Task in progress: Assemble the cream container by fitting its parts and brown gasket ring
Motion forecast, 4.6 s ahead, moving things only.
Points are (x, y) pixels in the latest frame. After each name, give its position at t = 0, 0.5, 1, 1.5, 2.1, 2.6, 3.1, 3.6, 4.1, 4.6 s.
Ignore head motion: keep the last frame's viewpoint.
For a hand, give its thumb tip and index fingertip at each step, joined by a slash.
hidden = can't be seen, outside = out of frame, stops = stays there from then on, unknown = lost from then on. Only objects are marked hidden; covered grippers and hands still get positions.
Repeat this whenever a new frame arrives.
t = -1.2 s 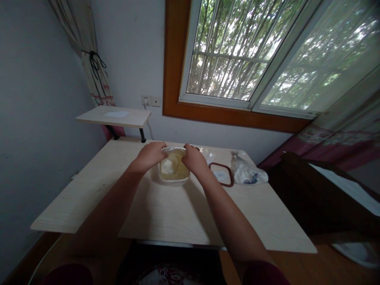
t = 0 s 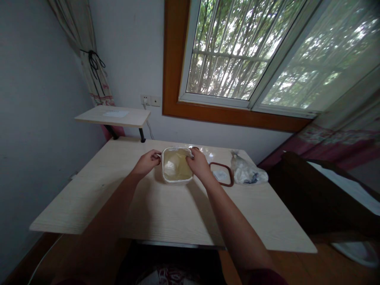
left hand: (162, 161)/(162, 155) (158, 159)/(155, 154) (174, 154)/(170, 145) (171, 153)/(172, 152) (165, 153)/(173, 151) (167, 160)/(173, 143) (177, 152)/(176, 144) (170, 151)/(173, 150) (170, 156)/(175, 151) (170, 166)/(176, 141)
right hand: (189, 157)/(184, 152) (191, 158)/(186, 153) (188, 158)/(183, 153) (181, 155)/(183, 143) (191, 153)/(186, 150) (193, 155)/(187, 150) (192, 154)/(187, 151) (182, 155)/(184, 147) (188, 152)/(185, 153) (193, 154)/(185, 151)

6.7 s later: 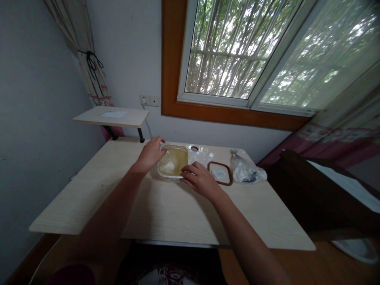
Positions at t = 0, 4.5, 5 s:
cream square container with clear plastic liner: (173, 162) (165, 166) (169, 163)
right hand: (182, 180)/(180, 177) (179, 183)/(176, 185) (182, 180)/(177, 180)

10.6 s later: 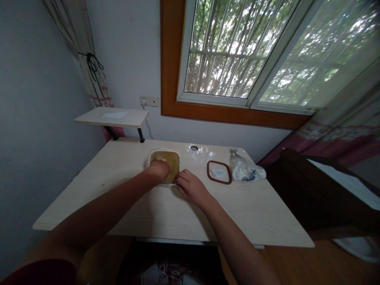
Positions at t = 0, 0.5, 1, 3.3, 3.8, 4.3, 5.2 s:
cream square container with clear plastic liner: (164, 167) (161, 170) (164, 167) (167, 167) (168, 166) (169, 165) (173, 163)

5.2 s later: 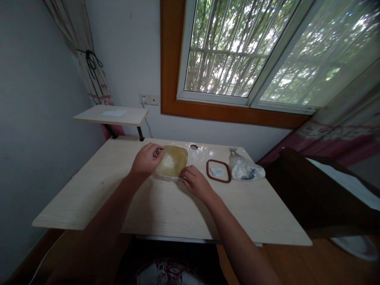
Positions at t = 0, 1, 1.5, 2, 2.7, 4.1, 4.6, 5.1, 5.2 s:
cream square container with clear plastic liner: (172, 162) (182, 167) (185, 172) (183, 167) (186, 170) (186, 168) (185, 165) (174, 156) (173, 156)
left hand: (164, 153)/(164, 151) (171, 175)/(166, 175) (170, 179)/(171, 177) (171, 174)/(170, 174) (173, 174)/(173, 174) (175, 175)/(174, 174) (174, 170)/(170, 172) (164, 158)/(159, 160) (164, 156)/(158, 158)
right hand: (181, 179)/(179, 179) (177, 165)/(172, 164) unknown

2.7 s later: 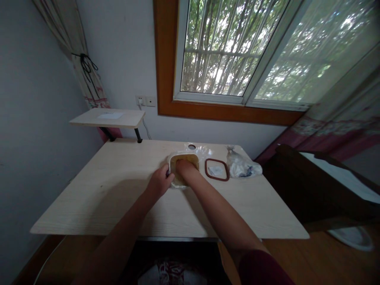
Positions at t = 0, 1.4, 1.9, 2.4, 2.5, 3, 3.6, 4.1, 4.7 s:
cream square container with clear plastic liner: (184, 169) (185, 168) (183, 165) (172, 156) (171, 156) (173, 156) (173, 160) stops
left hand: (171, 174)/(171, 174) (174, 175)/(173, 174) (172, 171)/(169, 173) (162, 159)/(157, 161) (161, 157)/(156, 159) (168, 171)/(166, 166) (168, 169)/(166, 167) (166, 177)/(165, 170) (163, 155)/(164, 162)
right hand: (171, 170)/(173, 165) (173, 176)/(172, 174) (176, 173)/(175, 173) (182, 173)/(179, 170) (181, 173)/(179, 169) (180, 170)/(178, 167) (181, 168)/(179, 165) (181, 171)/(182, 168) (180, 154)/(180, 158)

